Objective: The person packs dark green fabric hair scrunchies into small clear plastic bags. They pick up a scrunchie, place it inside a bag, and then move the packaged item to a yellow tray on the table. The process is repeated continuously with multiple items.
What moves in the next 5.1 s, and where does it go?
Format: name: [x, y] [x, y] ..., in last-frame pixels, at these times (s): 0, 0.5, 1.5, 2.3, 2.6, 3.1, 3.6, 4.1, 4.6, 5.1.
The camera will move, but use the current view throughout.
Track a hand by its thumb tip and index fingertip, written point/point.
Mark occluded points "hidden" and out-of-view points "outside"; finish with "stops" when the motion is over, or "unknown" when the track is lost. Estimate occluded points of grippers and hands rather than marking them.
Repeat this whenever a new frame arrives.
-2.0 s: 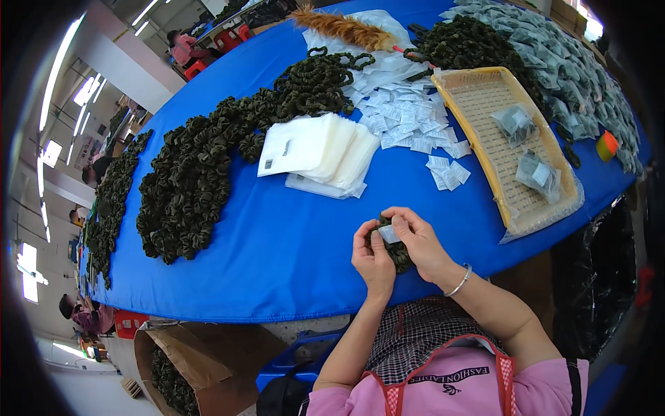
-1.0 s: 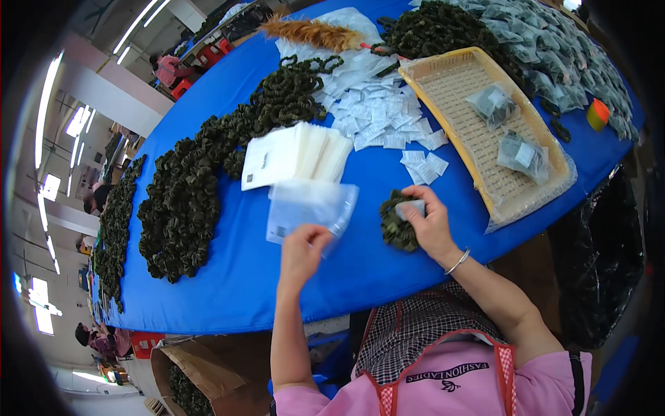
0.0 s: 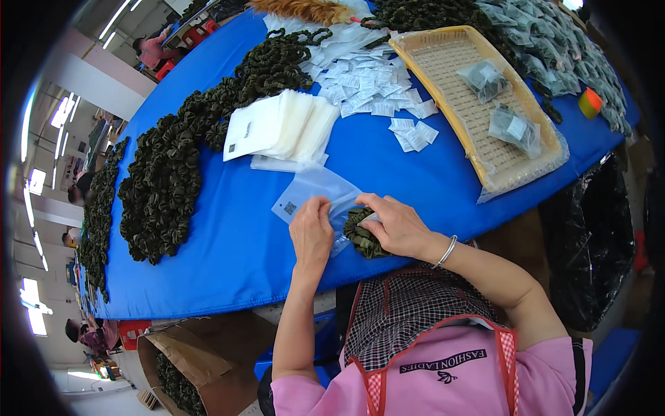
dark green scrunchie: [364, 231] [353, 231] [357, 236] [371, 188] [349, 199] [351, 191] [345, 194] [354, 196] [351, 185] [350, 184]
clear plastic bag: [315, 200] [315, 198] [322, 200] [335, 189] [330, 196] [355, 193] [349, 207] [358, 206] [356, 197] [357, 192]
left hand: [325, 204]/[325, 206] [334, 216]/[332, 206] [335, 217]/[333, 215] [379, 222]/[367, 215] [379, 226]/[358, 214] [391, 243]/[377, 216] [360, 260]/[358, 232] [341, 230]/[331, 229] [341, 230]/[341, 239] [346, 229]/[360, 233]
right hand: [366, 225]/[359, 202] [354, 215]/[350, 193] [358, 226]/[350, 199] [383, 177]/[386, 156] [368, 189]/[371, 164] [368, 207]/[377, 176] [367, 214]/[359, 198] [390, 210]/[383, 195] [401, 204]/[397, 194] [358, 257]/[354, 249]

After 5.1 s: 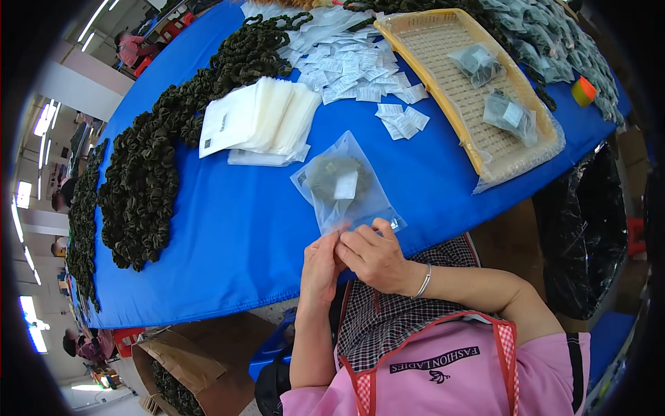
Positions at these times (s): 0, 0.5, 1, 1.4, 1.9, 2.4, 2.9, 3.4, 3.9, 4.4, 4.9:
dark green scrunchie: [336, 179] [355, 185] [355, 182] [355, 182] [355, 182] [355, 182] [355, 182] [357, 189] [368, 198] [366, 202] [488, 89]
clear plastic bag: [344, 187] [360, 195] [361, 200] [361, 200] [361, 200] [361, 200] [361, 200] [361, 195] [366, 198] [362, 200] [488, 92]
thin clear adhesive backing strip: [369, 231] [478, 207] hidden hidden hidden hidden hidden hidden hidden hidden hidden
left hand: [333, 225]/[349, 229] [329, 225]/[343, 230] [288, 258]/[286, 252] [295, 253]/[289, 249] [294, 251]/[287, 248] [292, 249]/[289, 244] [295, 246]/[286, 237] [346, 231]/[347, 223] [346, 227]/[343, 232] [344, 228]/[341, 234] [355, 237]/[346, 229]
right hand: [348, 256]/[343, 248] [524, 196]/[526, 201] unknown

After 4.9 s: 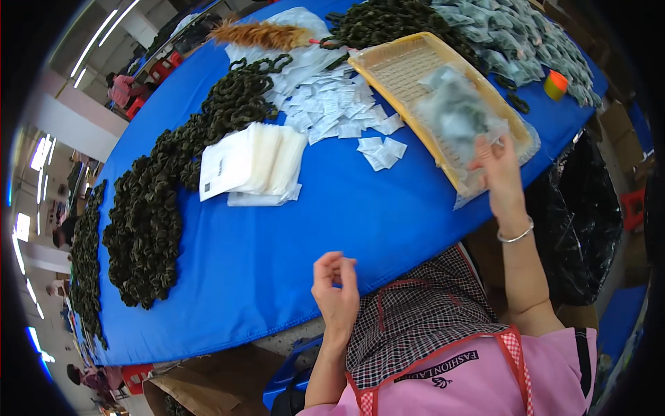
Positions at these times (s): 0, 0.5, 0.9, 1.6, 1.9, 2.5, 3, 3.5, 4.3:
dark green scrunchie: [457, 109] [475, 99] stops
clear plastic bag: [457, 112] [475, 99] stops
dark green scrunchie: hidden hidden [175, 175] [239, 228] [260, 220] [252, 219] [320, 213] [334, 197] [376, 199]
small white sachet: hidden hidden [373, 164] [358, 161] [295, 119] [271, 185] [339, 215] [349, 210] [364, 219]
thin dark green hair tie: hidden hidden hidden hidden hidden [279, 197] [335, 208] [343, 199] [358, 202]
clear plastic bag: hidden hidden hidden [226, 164] [226, 164] [226, 164] [226, 164] [227, 164] [304, 232]
left hand: [349, 262]/[341, 256] outside [271, 247]/[278, 248] [224, 239]/[234, 236] [263, 238]/[272, 240] [265, 236]/[273, 231] [316, 213]/[312, 203] [242, 165]/[240, 168] [320, 251]/[317, 245]
right hand: [473, 141]/[478, 136] [388, 160]/[387, 148] [383, 157]/[385, 152] [360, 160]/[363, 155] [287, 121]/[293, 119] [272, 175]/[267, 162] [334, 212]/[325, 189] [344, 207]/[341, 182] [355, 227]/[352, 191]

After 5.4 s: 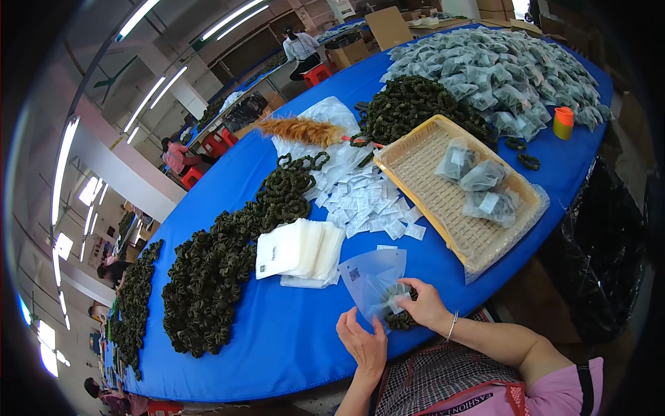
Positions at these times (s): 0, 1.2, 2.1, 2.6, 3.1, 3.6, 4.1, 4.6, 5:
dark green scrunchie: [400, 307] [372, 288] [389, 288] [386, 282] [397, 279] [392, 294] [399, 313] stops
small white sachet: [399, 303] hidden [382, 287] [385, 278] [394, 273] [387, 287] [387, 313] [392, 312] [396, 312]
clear plastic bag: [374, 283] [369, 294] [387, 297] [390, 288] [404, 291] [395, 298] [396, 313] stops
thin clear adhesive backing strip: hidden hidden [386, 338] hidden hidden hidden [473, 323] [481, 321] hidden
left hand: [372, 316]/[367, 312] [392, 327]/[383, 312] [377, 327]/[387, 334] [374, 320]/[387, 319] [389, 327]/[388, 319] [388, 326]/[390, 322] [375, 328]/[380, 332] stops
right hand: [396, 299]/[399, 282] [390, 311]/[390, 285] [402, 337]/[399, 329] [394, 337]/[391, 336] [613, 263]/[617, 246] [433, 309]/[415, 308] [458, 292]/[458, 302] [489, 336]/[492, 328] [417, 318]/[422, 319]

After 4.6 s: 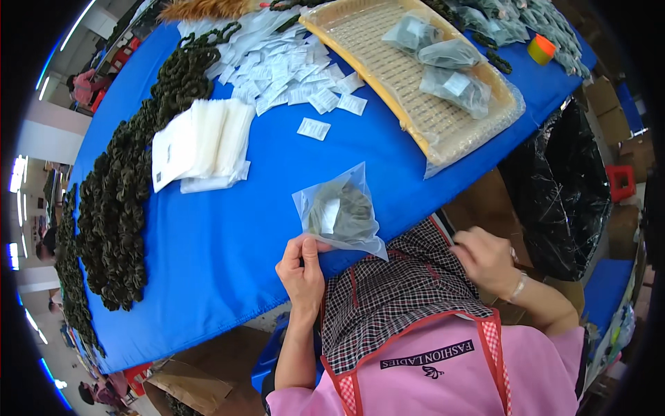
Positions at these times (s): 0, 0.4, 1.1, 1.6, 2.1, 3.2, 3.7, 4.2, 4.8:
dark green scrunchie: [340, 211] [343, 212] [342, 215] [412, 54] stops
small white sachet: [329, 215] [340, 214] [336, 227] [373, 135] [408, 44] stops
clear plastic bag: [339, 211] [343, 212] [340, 213] [411, 54] stops
left hand: [310, 237]/[317, 238] [310, 240]/[317, 241] [313, 232]/[308, 243] [369, 236]/[353, 214] [389, 241]/[392, 239] [404, 222]/[404, 219] [419, 256]/[417, 252] [326, 229]/[333, 231] [232, 232]/[240, 230]
right hand: [454, 250]/[458, 242] [364, 223]/[370, 224] [354, 220]/[370, 214] [420, 145]/[410, 160] [417, 250]/[410, 206] [441, 230]/[446, 192] [467, 262]/[463, 257] [572, 193]/[574, 193] [329, 159]/[321, 147]

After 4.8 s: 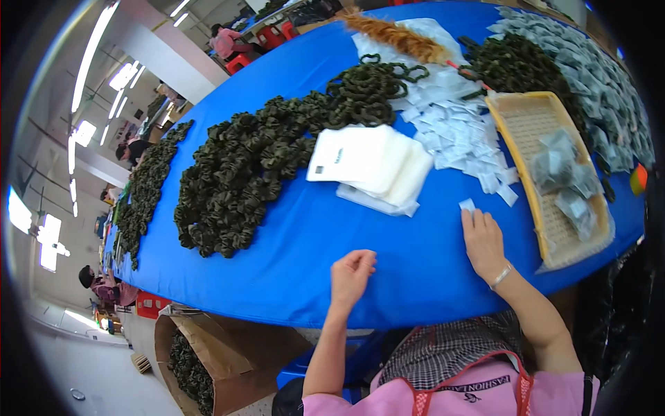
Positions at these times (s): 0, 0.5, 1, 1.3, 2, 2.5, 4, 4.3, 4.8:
dark green scrunchie: [272, 158] [274, 158] [329, 215] [338, 213] [376, 237] [471, 268] [472, 279] stops
small white sachet: [468, 206] [463, 212] [414, 158] [375, 122] [389, 229] [476, 260] hidden [469, 274] hidden
thin dark green hair tie: hidden hidden hidden [368, 116] [389, 225] [472, 251] hidden hidden hidden
clear plastic bag: [347, 156] [347, 156] [347, 156] [347, 156] [347, 156] [346, 153] [414, 232] [415, 232] [408, 233]
left hand: [371, 253]/[374, 254] [279, 164]/[269, 164] [321, 219]/[324, 215] [331, 220]/[336, 219] [370, 237]/[375, 222] [374, 187]/[375, 185] [430, 270]/[436, 259] [434, 263]/[435, 259] [433, 254]/[438, 243]
right hand: [470, 229]/[468, 217] [470, 224]/[467, 212] [413, 165]/[416, 161] [376, 120]/[376, 120] [388, 232]/[386, 215] [472, 258]/[473, 245] [459, 275]/[455, 268] [464, 275]/[461, 265] [457, 278]/[455, 264]

